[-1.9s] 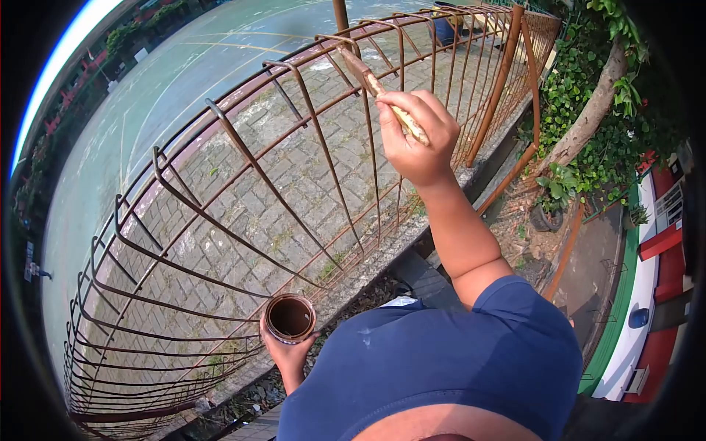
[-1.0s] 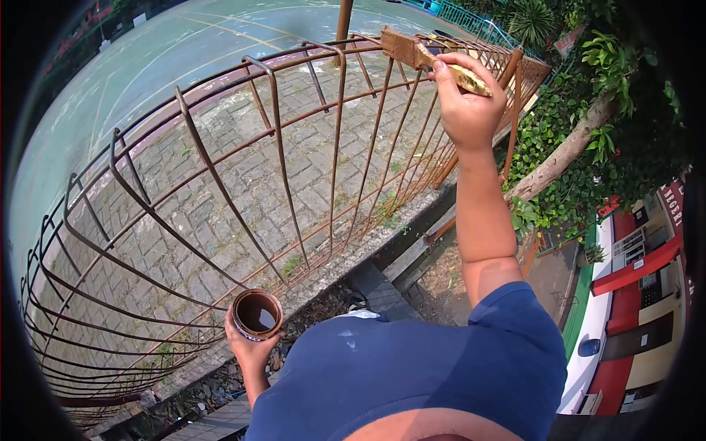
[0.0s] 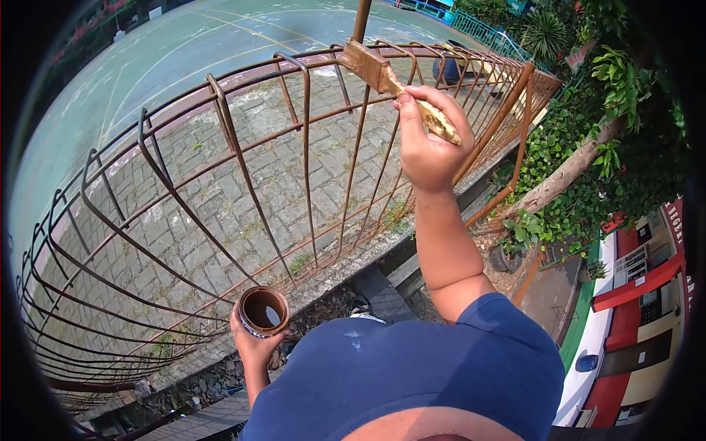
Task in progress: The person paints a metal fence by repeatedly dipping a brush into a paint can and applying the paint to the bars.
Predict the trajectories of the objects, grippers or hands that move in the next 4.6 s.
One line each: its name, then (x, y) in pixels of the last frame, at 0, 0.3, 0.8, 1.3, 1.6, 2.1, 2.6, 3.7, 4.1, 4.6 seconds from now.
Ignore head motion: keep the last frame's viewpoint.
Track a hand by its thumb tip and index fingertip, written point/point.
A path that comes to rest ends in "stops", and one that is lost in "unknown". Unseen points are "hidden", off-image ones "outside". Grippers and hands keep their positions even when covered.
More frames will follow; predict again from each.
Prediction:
wooden-handled paintbrush: (397, 88) (380, 106) (431, 18) (360, 2) (378, 1) (402, 4) (407, 5) (439, 20) (471, 55) (438, 96)
open can of brown paint: (264, 312) (260, 312) (258, 314) (298, 314) (287, 319) (273, 302) (271, 294) (316, 279) (309, 281) (298, 294)
left hand: (290, 331)/(238, 302) (286, 331)/(233, 303) (283, 332)/(230, 307) (329, 318)/(272, 318) (318, 322)/(260, 325) (303, 314)/(244, 303) (301, 309)/(243, 290) (346, 288)/(290, 280) (339, 288)/(280, 283) (328, 298)/(270, 296)
right hand: (402, 100)/(414, 92) (385, 119)/(390, 112) (451, 11)/(446, 5) outside outside outside outside (441, 4)/(444, 11) (487, 61)/(490, 54) (453, 105)/(455, 98)

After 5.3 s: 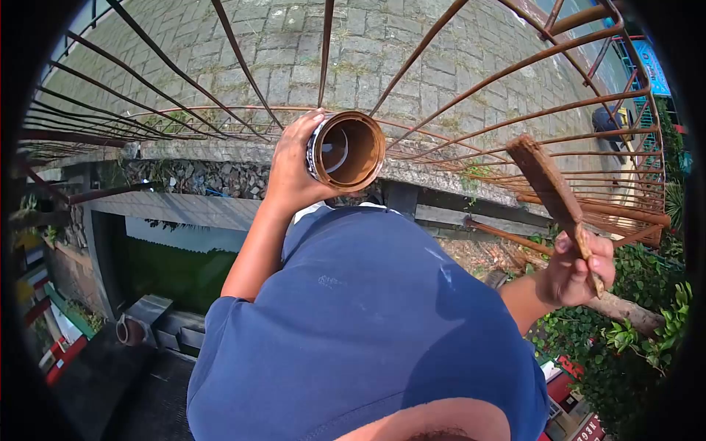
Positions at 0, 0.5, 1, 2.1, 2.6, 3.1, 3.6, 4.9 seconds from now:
wooden-handled paintbrush: (568, 220) (367, 186) (372, 191) (490, 189) (459, 227) (452, 199) (491, 206) hidden
open can of brown paint: (345, 150) (350, 168) (348, 174) (404, 170) (403, 187) (374, 177) (393, 165) (342, 149)
left hand: (353, 188)/(324, 114) (341, 196)/(346, 129) (332, 199)/(344, 135) (404, 205)/(389, 135) (391, 222)/(395, 149) (365, 211)/(365, 136) (393, 209)/(376, 125) (360, 194)/(320, 119)
right hand: (580, 271)/(589, 260) (393, 212)/(379, 210) (400, 220)/(380, 209) (504, 207)/(510, 201) (482, 252)/(476, 252) (474, 206)/(475, 196) (507, 213)/(506, 207) unknown

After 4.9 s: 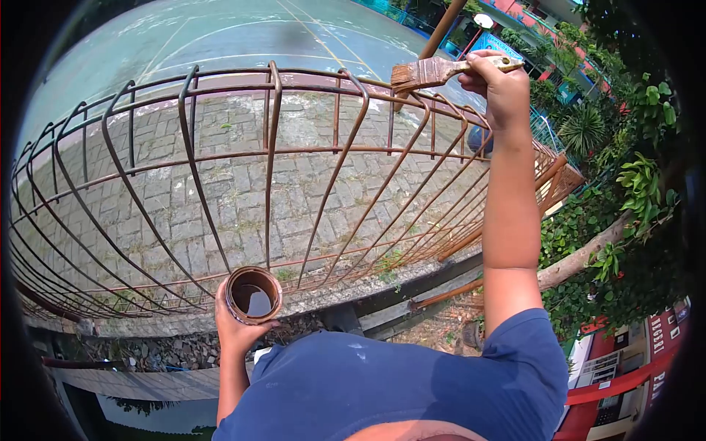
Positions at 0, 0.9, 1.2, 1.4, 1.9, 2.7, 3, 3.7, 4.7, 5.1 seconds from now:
wooden-handled paintbrush: (455, 68) (490, 118) (399, 138) (405, 143) (383, 151) (381, 155) (473, 77) (462, 52) (401, 28) (411, 38)
open can of brown paint: (253, 295) (266, 308) (266, 311) (260, 312) (243, 314) (239, 315) (235, 314) (233, 310) (252, 314) (234, 315)
left hand: (278, 322)/(230, 279) (292, 331)/(235, 297) (290, 333)/(237, 299) (283, 337)/(233, 298) (255, 345)/(218, 295) (253, 345)/(216, 297) (250, 344)/(211, 295) (252, 339)/(208, 294) (279, 333)/(222, 306) (259, 338)/(205, 306)
right hand: (470, 54)/(469, 54) (510, 130)/(514, 123) (411, 158)/(400, 152) (412, 162)/(405, 156) (397, 162)/(387, 156) (396, 169)/(389, 162) (486, 77)/(490, 71) (472, 29)/(473, 28) (389, 17)/(394, 15) (419, 14)/(419, 14)

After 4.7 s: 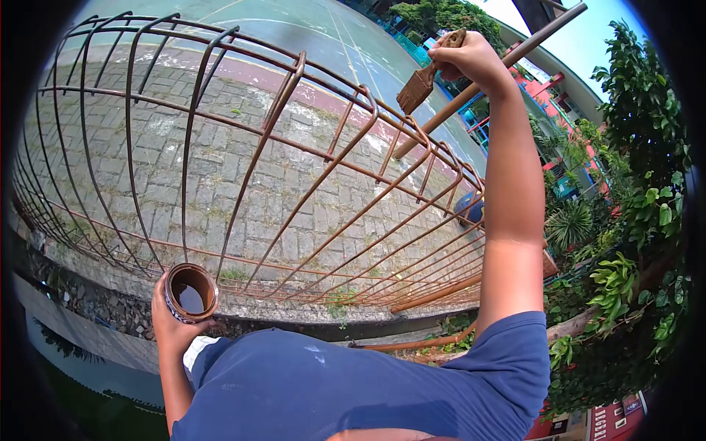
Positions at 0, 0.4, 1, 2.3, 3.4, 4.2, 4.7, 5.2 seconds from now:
wooden-handled paintbrush: (432, 68) (439, 74) (457, 94) (514, 197) (395, 317) (359, 217) (382, 221) (427, 239)
open can of brown paint: (191, 293) (173, 288) (153, 274) (187, 315) (264, 300) (128, 278) (155, 288) (165, 294)
left hand: (211, 324)/(164, 274) (189, 321)/(149, 267) (162, 309)/(137, 247) (213, 342)/(160, 299) (284, 338)/(232, 257) (147, 318)/(102, 238) (176, 327)/(128, 249) (186, 334)/(136, 252)
right hand: (425, 54)/(431, 54) (454, 53)/(454, 55) (475, 79)/(474, 81) (515, 226)/(525, 223) (399, 324)/(404, 321) (346, 239)/(352, 232) (359, 240)/(368, 233) (408, 252)/(417, 252)

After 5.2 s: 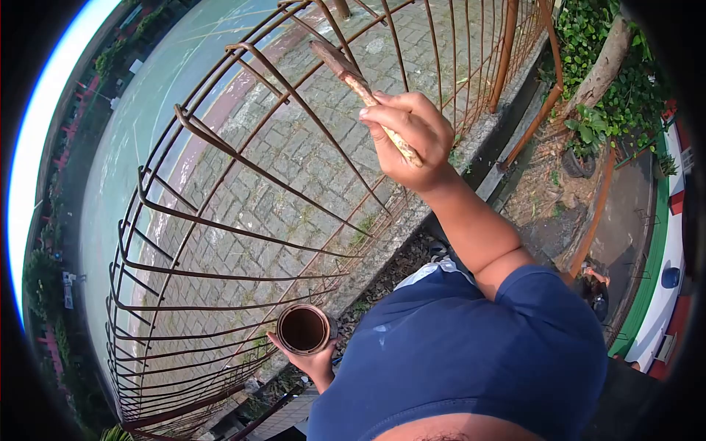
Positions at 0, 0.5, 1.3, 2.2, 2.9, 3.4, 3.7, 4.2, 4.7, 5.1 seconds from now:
wooden-handled paintbrush: (360, 88) (329, 60) (424, 45) (493, 151) (529, 186) (485, 227) (480, 233) (462, 236) (458, 245) (454, 250)
open can of brown paint: (304, 330) (310, 331) (316, 322) (323, 316) (409, 235) (427, 226) (418, 230) (406, 241) (402, 248) (400, 250)
left hand: (340, 337)/(266, 331) (345, 340)/(273, 334) (351, 331)/(276, 322) (356, 328)/(284, 314) (421, 271)/(375, 205) (434, 252)/(398, 198) (429, 261)/(384, 204) (422, 269)/(370, 216) (421, 278)/(364, 223) (418, 277)/(362, 226)
right hand: (366, 117)/(365, 113) (332, 73)/(324, 71) (427, 60)/(431, 53) (497, 156)/(501, 152) (548, 202)/(548, 188) (509, 221)/(505, 214) (503, 226)/(499, 218) (484, 245)/(479, 213) (490, 254)/(468, 215) (473, 264)/(465, 233)

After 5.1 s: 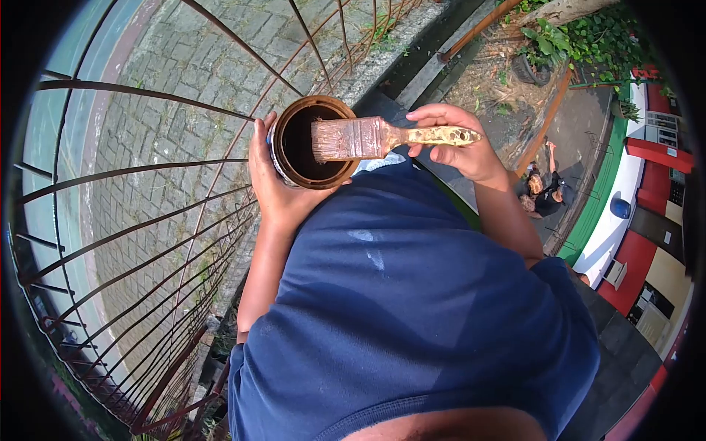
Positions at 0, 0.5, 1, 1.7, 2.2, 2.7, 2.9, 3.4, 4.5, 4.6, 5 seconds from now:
wooden-handled paintbrush: (395, 137) (374, 140) (366, 141) (402, 154) (420, 145) (377, 147) (392, 141) (414, 123) (414, 129) (408, 140) (424, 105)
open can of brown paint: (314, 142) (326, 143) (333, 149) (336, 147) (329, 140) (336, 145) (332, 146) (330, 144) (314, 135) (313, 135) (308, 133)
left hand: (346, 177)/(254, 117) (348, 173)/(274, 110) (347, 175)/(287, 115) (343, 177)/(293, 112) (343, 175)/(279, 108) (348, 180)/(289, 113) (345, 181)/(282, 116) (344, 177)/(278, 114) (339, 169)/(255, 115) (339, 169)/(252, 116) (339, 167)/(248, 116)
right hand: (425, 158)/(409, 113) (381, 153)/(388, 131) (365, 147)/(373, 133) (422, 166)/(415, 153) (448, 158)/(441, 143) (401, 154)/(393, 140) (412, 146)/(404, 132) (443, 125)/(436, 112) (439, 134)/(433, 122) (433, 147)/(427, 136) (459, 103)/(446, 96)

